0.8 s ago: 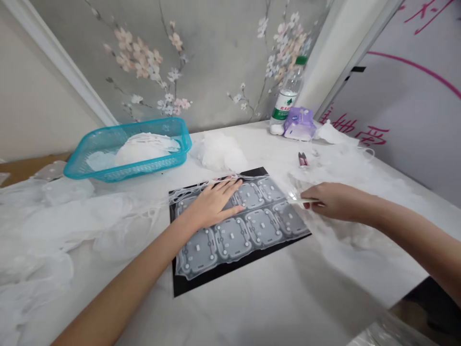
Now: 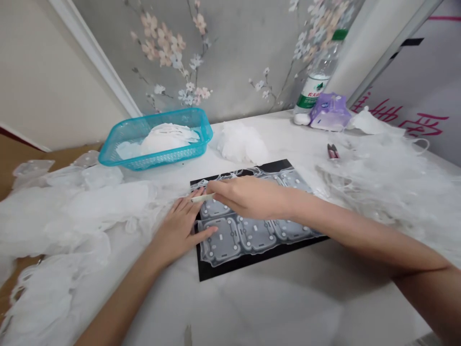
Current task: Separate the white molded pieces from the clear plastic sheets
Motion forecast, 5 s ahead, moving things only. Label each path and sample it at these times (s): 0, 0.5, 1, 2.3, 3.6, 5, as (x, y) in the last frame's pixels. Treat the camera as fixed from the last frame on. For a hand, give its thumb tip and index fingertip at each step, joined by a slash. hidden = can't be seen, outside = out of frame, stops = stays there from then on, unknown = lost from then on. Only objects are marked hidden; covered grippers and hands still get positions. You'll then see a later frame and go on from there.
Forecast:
white pen-shaped craft knife: (209, 197) (259, 158) (252, 174) (227, 171) (224, 165) (221, 150)
left hand: (214, 227)/(209, 198) (215, 225)/(208, 193) (215, 227)/(210, 193) (223, 226)/(230, 214) unknown
right hand: (218, 200)/(214, 200) (230, 157)/(264, 168) (237, 152)/(258, 180) (212, 155)/(225, 167) (217, 150)/(218, 162) (215, 139)/(215, 153)

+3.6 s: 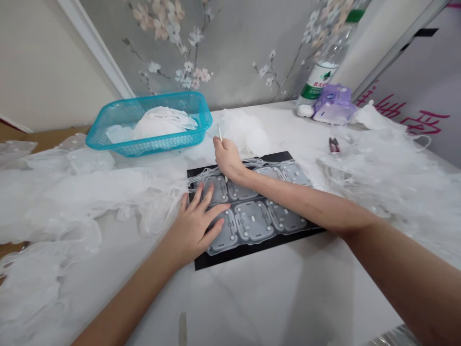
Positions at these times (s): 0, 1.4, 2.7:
white pen-shaped craft knife: (223, 154) (220, 137) (221, 149)
right hand: (216, 137)/(217, 150) (214, 124)/(213, 140) (212, 134)/(215, 148)

